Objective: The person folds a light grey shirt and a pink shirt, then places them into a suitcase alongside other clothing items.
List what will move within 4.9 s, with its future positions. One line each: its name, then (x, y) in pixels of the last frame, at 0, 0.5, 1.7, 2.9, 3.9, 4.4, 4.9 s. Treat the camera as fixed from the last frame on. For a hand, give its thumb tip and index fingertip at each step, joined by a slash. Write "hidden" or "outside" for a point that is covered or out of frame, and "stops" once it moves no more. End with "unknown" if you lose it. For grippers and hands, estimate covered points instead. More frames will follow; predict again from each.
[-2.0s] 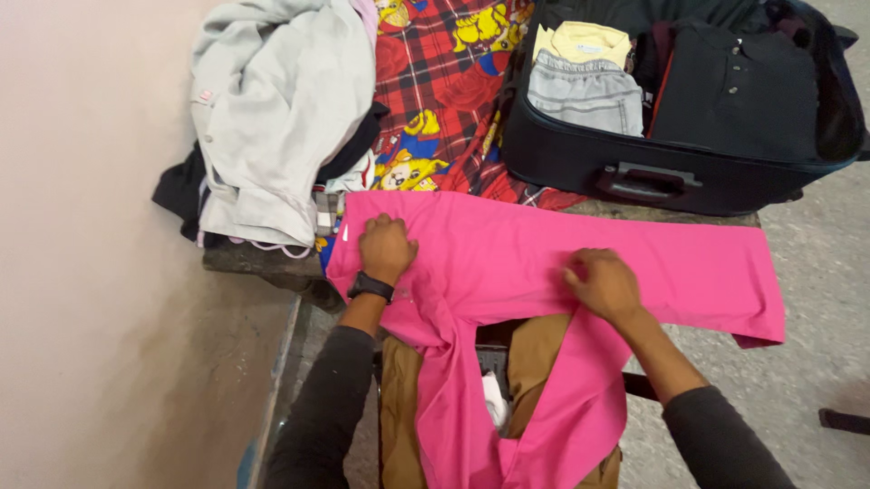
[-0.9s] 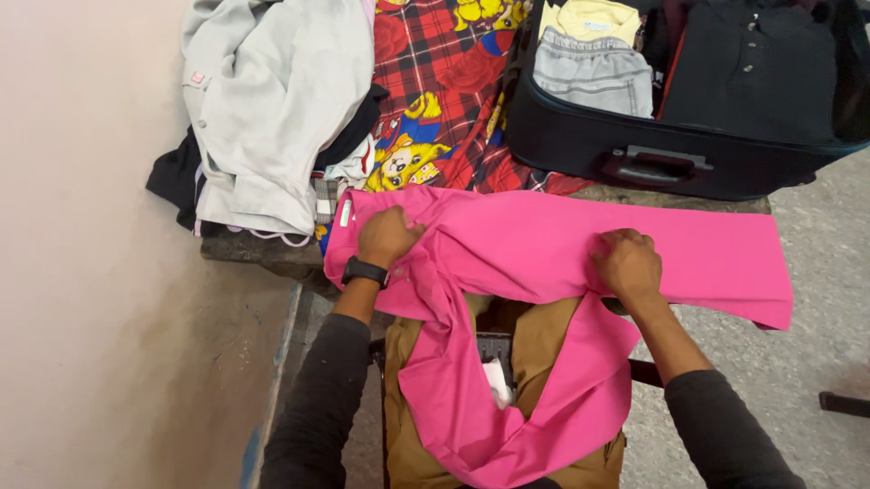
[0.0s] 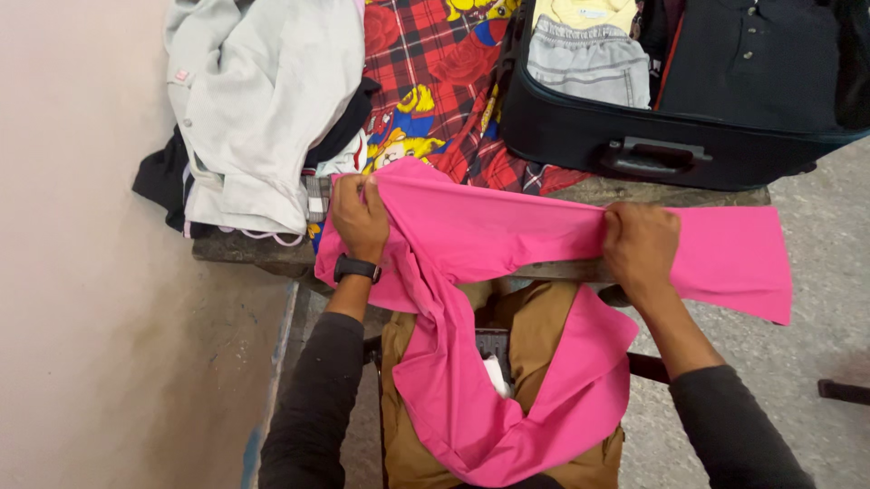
bright pink garment: (483, 238) (485, 242) (468, 228) (472, 230) (471, 228) (473, 223) (475, 209)
left hand: (372, 179)/(367, 183) (458, 225)/(441, 179) (414, 201)/(397, 171) (431, 208)/(428, 198) (407, 202)/(400, 179) (402, 194)/(392, 176) (386, 183)/(373, 174)
right hand: (610, 212)/(610, 217) (585, 226)/(585, 222) (580, 235)/(577, 224) (548, 284)/(544, 254) (587, 258)/(600, 238) (634, 228)/(635, 226) (701, 197)/(708, 199)

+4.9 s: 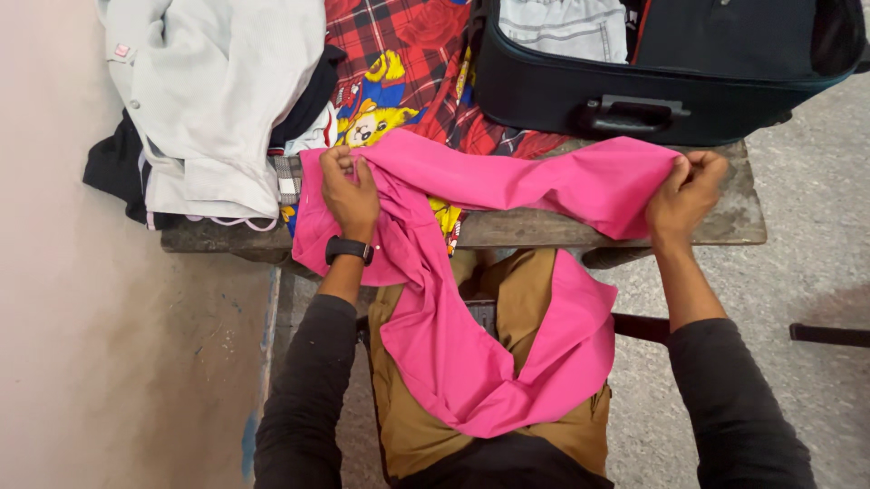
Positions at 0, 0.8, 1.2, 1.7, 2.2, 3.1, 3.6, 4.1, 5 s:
bright pink garment: (455, 183) (478, 188) (489, 195) (476, 195) (471, 195) (511, 205) (503, 185) (465, 105) (496, 159)
left hand: (361, 160)/(346, 152) (441, 193)/(443, 180) (447, 202)/(451, 187) (388, 182)/(369, 181) (385, 173)/(362, 149) (438, 231)/(437, 203) (346, 148)/(341, 151) (235, 148)/(240, 145) (404, 194)/(393, 179)
right hand: (683, 159)/(690, 160) (600, 196)/(637, 163) (600, 199)/(607, 190) (600, 193)/(600, 194) (506, 355)/(488, 348) (615, 179)/(630, 190) (598, 195)/(623, 184) unknown

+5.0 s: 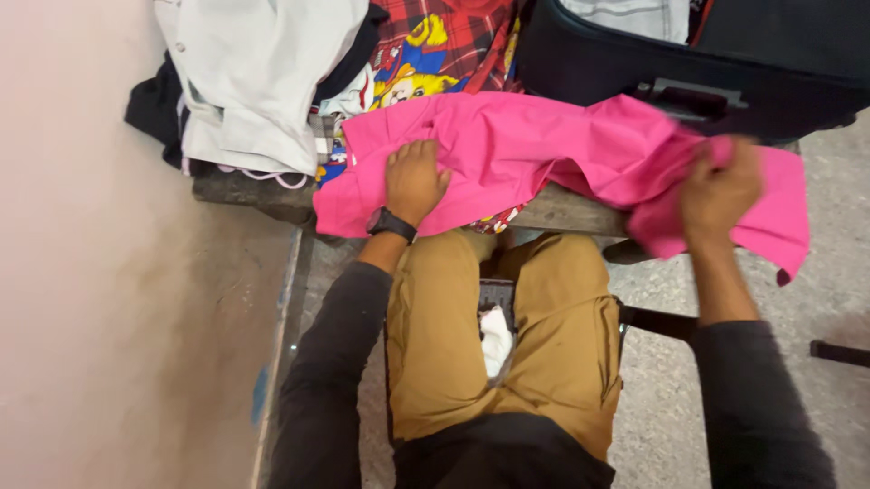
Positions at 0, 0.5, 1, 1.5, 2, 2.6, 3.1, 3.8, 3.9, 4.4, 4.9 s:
bright pink garment: (544, 143) (561, 157) (560, 160) (560, 160) (570, 164) (570, 163) (586, 158) (594, 159) (593, 163) (577, 173) (551, 162)
left hand: (444, 171)/(434, 155) (416, 142)/(408, 143) (437, 152)/(432, 130) (428, 144)/(423, 112) (441, 137)/(433, 133) (470, 161)/(470, 131) (450, 136)/(445, 131) (475, 160)/(471, 158) (474, 148)/(475, 146) (472, 190)/(471, 165) (460, 199)/(452, 146)
right hand: (713, 151)/(715, 156) (701, 191)/(736, 163) (727, 175)/(730, 168) (718, 172)/(723, 179) (782, 176)/(825, 158) (745, 185)/(772, 187) (850, 156)/(843, 181) outside (868, 182)/(867, 178) (845, 183)/outside (709, 163)/(713, 160)

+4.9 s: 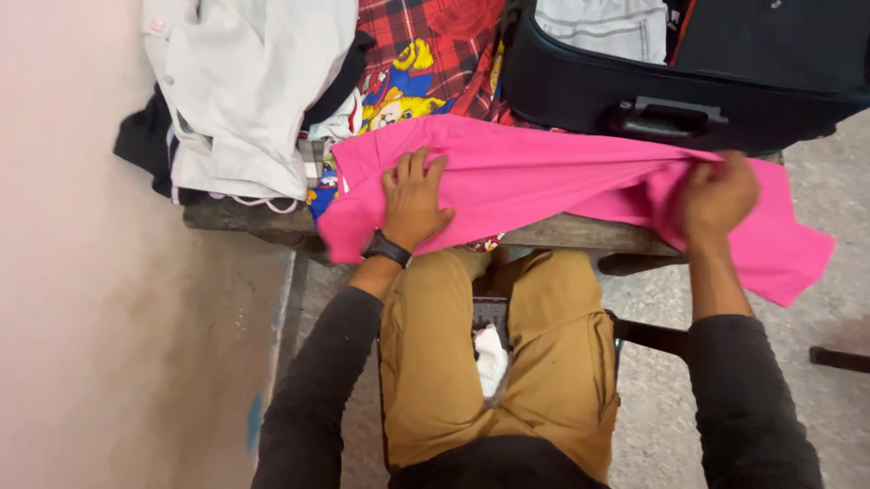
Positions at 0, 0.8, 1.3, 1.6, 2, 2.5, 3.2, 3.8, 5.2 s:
bright pink garment: (544, 174) (550, 172) (570, 188) (570, 197) (633, 250) (236, 21) (187, 88) stops
black polo shirt: (788, 41) (788, 41) (788, 41) (788, 41) (788, 41) (788, 41) (788, 41) (788, 41) (789, 10)
left hand: (455, 212)/(446, 160) (430, 195)/(433, 167) (448, 182)/(440, 158) (453, 167)/(454, 159) (515, 305)/(532, 253) (242, 65)/outside (514, 207)/(508, 164) (515, 209)/(510, 169) (516, 214)/(509, 177)
right hand: (701, 172)/(704, 168) (734, 174)/(745, 170) (694, 202)/(719, 180) (514, 248)/(494, 263) (791, 237)/(762, 210) (426, 11)/outside (540, 222)/(556, 180) (534, 211)/(550, 171) (766, 87)/(808, 66)

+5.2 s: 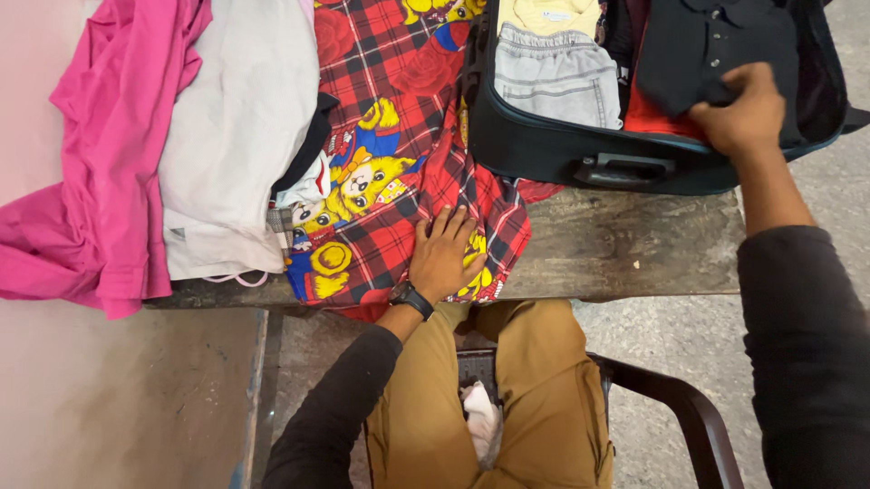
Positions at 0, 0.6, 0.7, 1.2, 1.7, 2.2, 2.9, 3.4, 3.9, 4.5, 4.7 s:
black polo shirt: (716, 65) (713, 55) (714, 53) (752, 41) (474, 298) (506, 337) (523, 259) (498, 251) (504, 255) (487, 251) (487, 254)
left hand: (482, 257)/(470, 220) (481, 257)/(469, 220) (480, 257)/(468, 220) (479, 257)/(469, 222) (463, 266)/(488, 269) (455, 263)/(501, 276) (452, 238)/(456, 230) (420, 216)/(410, 197) (421, 222)/(404, 204) (528, 305)/(511, 245) (517, 295)/(505, 267)
right hand: (702, 109)/(736, 86) (699, 113)/(730, 54) (705, 104)/(717, 56) (773, 59)/(780, 38) (502, 364)/(488, 291) (584, 252)/(538, 259) (586, 244)/(578, 241) (552, 269)/(554, 258) (573, 260)/(567, 236) (537, 311)/(554, 249) (539, 315)/(539, 254)

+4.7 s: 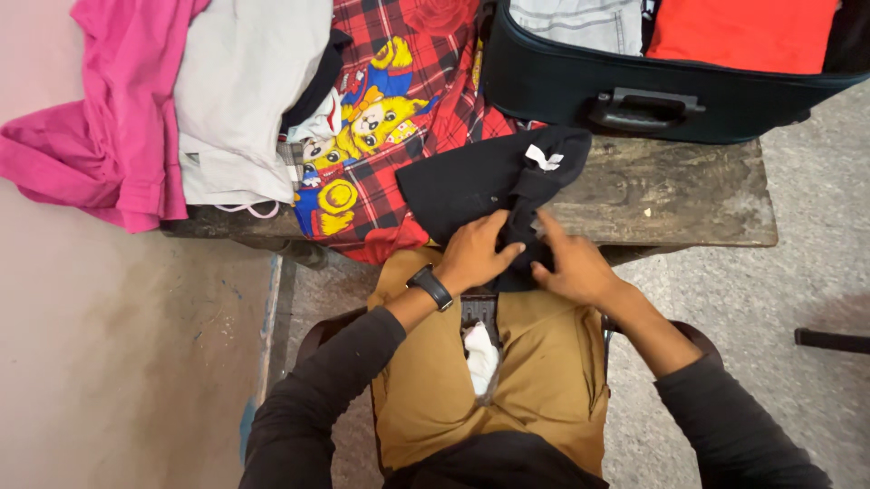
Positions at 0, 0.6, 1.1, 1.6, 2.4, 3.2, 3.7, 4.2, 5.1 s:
black polo shirt: (492, 197) (499, 202) (515, 194) (513, 235) (537, 250) (528, 253) (542, 258) (542, 261) (531, 240)
left hand: (519, 247)/(509, 220) (533, 290)/(527, 204) (485, 227)/(489, 203) (508, 257)/(496, 245) (504, 286)/(508, 274) (498, 248)/(487, 236) (478, 206)/(472, 196) (461, 233)/(452, 214) (445, 185)/(451, 170)
right hand: (539, 270)/(544, 210) (565, 226)/(553, 219) (614, 208)/(611, 204) (565, 240)/(593, 195) (563, 244)/(606, 176) (563, 244)/(580, 210) (607, 254)/(603, 232) (605, 255)/(617, 197) (565, 224)/(575, 182)

